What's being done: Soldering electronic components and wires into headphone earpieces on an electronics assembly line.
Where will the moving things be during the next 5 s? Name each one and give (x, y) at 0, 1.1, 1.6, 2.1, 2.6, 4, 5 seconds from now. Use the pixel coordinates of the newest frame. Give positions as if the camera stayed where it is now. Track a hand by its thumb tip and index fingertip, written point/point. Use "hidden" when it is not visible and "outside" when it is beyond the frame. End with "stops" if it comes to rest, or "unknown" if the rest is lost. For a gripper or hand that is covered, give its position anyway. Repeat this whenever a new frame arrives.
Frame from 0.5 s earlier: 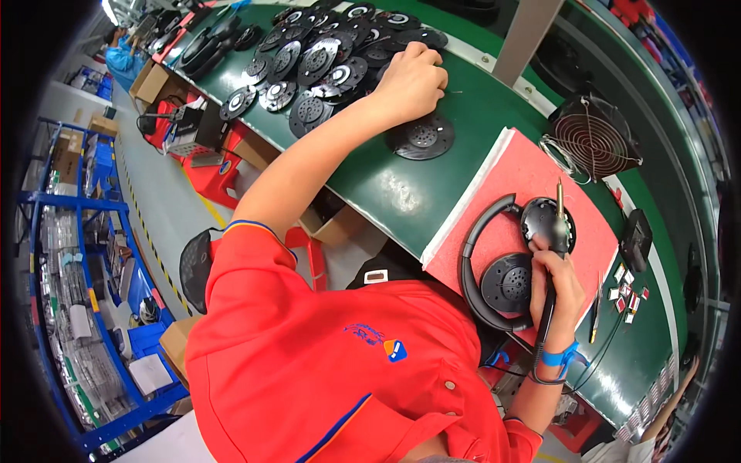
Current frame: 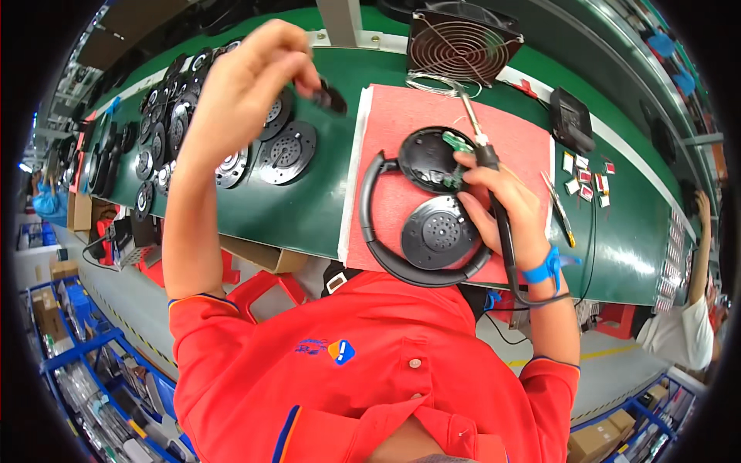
soldering iron with black handle: (491, 171) (522, 156) (522, 155) (503, 164) (543, 200) (511, 217) (512, 218)
round black speaker driver plate: (328, 97) (389, 211) stops
left hand: (304, 62)/(313, 62) (472, 163)/(474, 165) (469, 160)/(472, 162) (455, 158)/(455, 151) (446, 155)/(442, 154) (441, 155)/(442, 150) unknown
right hand: (467, 198)/(469, 178) (482, 171)/(499, 145) (480, 169)/(499, 145) (471, 173)/(482, 152) (533, 226)/(530, 187) (511, 209)/(498, 204) (512, 208)/(498, 208)

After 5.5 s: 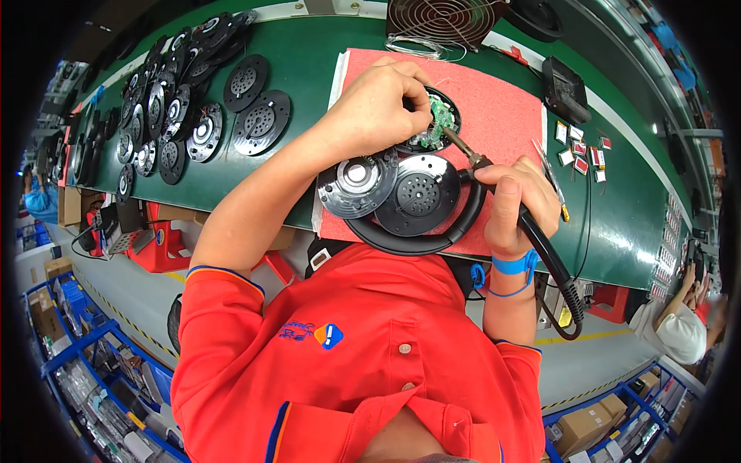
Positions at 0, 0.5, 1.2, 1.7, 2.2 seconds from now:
soldering iron with black handle: (500, 185) (498, 184) (496, 184) (534, 168) (503, 153)
black headphones with open earcup: hidden hidden (418, 180) (419, 161) (420, 156)
right hand: (502, 175)/(488, 175) (492, 172)/(483, 177) (500, 178)/(488, 178) (550, 160)/(524, 156) (512, 143)/(493, 143)

